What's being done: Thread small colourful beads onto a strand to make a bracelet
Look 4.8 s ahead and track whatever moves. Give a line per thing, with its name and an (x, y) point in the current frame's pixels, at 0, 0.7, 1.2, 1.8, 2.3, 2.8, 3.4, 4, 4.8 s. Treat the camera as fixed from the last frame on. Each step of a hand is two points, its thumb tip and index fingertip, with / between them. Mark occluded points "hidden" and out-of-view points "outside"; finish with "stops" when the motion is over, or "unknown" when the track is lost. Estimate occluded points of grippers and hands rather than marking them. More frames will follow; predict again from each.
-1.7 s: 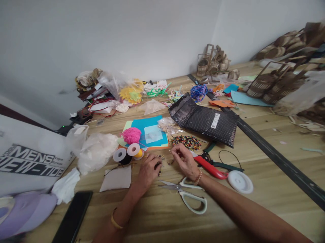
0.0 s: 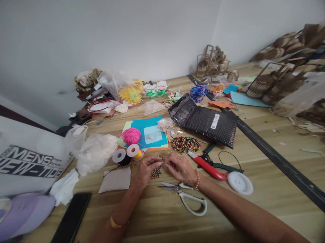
right hand: (167, 164)/(167, 168) (167, 163)/(168, 167) (167, 164)/(168, 168) (167, 164)/(167, 168) (166, 164)/(166, 167) (164, 165)/(165, 166) (164, 167)/(162, 163) (165, 167)/(163, 165) (170, 154)/(172, 158)

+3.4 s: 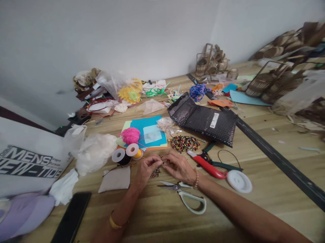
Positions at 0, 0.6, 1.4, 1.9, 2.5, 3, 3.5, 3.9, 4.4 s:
thin strand with beads: (164, 163) (164, 163) (168, 158) (168, 159) (167, 159) (166, 160) stops
left hand: (163, 162)/(162, 164) (162, 162)/(162, 164) (164, 174)/(161, 154) (162, 169)/(167, 157) (164, 166)/(168, 156) (157, 160)/(162, 150) (156, 159)/(161, 149) (156, 160)/(162, 149) (156, 159)/(163, 151)
right hand: (164, 166)/(162, 163) (165, 167)/(163, 164) (170, 154)/(171, 157) (169, 155)/(170, 158) (168, 155)/(169, 158) (167, 157)/(167, 160) stops

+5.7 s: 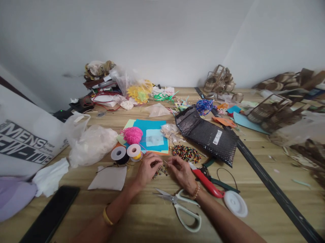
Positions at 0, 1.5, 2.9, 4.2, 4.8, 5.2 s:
thin strand with beads: (166, 163) (164, 167) (165, 168) (171, 161) (165, 169) (169, 166)
left hand: (162, 162)/(162, 165) (164, 164)/(161, 169) (164, 166)/(165, 169) (146, 182)/(155, 162) (151, 177)/(156, 160) (152, 170)/(154, 173)
right hand: (169, 164)/(168, 163) (167, 168)/(166, 169) (165, 170)/(165, 169) (174, 159)/(172, 162) (165, 167)/(165, 171) (171, 161)/(172, 165)

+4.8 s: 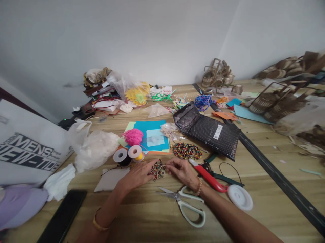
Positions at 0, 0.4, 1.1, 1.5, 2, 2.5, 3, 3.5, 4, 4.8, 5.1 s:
left hand: (153, 177)/(158, 160) (154, 170)/(157, 173) (162, 178)/(164, 178) (162, 175)/(163, 180) (162, 168)/(162, 171) (160, 165)/(161, 167) (161, 168)/(161, 166) stops
right hand: (166, 166)/(167, 170) (171, 159)/(173, 163) (168, 166)/(170, 170) (166, 175)/(167, 180) (168, 172)/(169, 175) stops

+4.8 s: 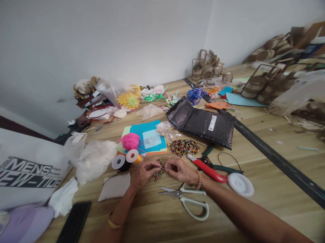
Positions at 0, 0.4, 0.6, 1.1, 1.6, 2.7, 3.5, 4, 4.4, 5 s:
thin strand with beads: (164, 169) (163, 169) (163, 169) (163, 169) (163, 169) (164, 169) (164, 168) (164, 168) (164, 168) (168, 161)
left hand: (161, 169)/(161, 168) (161, 169)/(161, 168) (162, 169)/(161, 169) (161, 169)/(161, 169) (162, 170)/(161, 169) (162, 170)/(162, 172) (163, 168)/(163, 171) (162, 167)/(162, 170) (164, 168)/(162, 172) (156, 162)/(157, 165)
right hand: (166, 171)/(168, 173) (166, 172)/(167, 174) (165, 171)/(168, 174) (165, 171)/(166, 174) (165, 171)/(166, 175) (166, 171)/(166, 174) (164, 172)/(165, 170) (163, 169)/(165, 171) (163, 171)/(166, 172) (169, 157)/(171, 160)

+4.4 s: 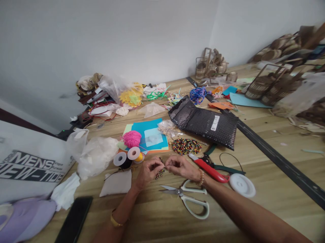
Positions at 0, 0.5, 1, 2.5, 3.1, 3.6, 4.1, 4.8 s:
thin strand with beads: (166, 167) (170, 160) (169, 161) (169, 163) (167, 162) stops
left hand: (165, 166)/(164, 170) (158, 160)/(158, 163) (158, 161)/(159, 163) (163, 166)/(165, 169) (161, 162)/(161, 162) (161, 162)/(160, 162) (163, 163)/(162, 165) (163, 164)/(163, 166)
right hand: (165, 169)/(167, 170) (171, 156)/(172, 159) (170, 156)/(172, 160) (169, 159)/(171, 163) (169, 160)/(170, 164) (169, 165)/(170, 169) stops

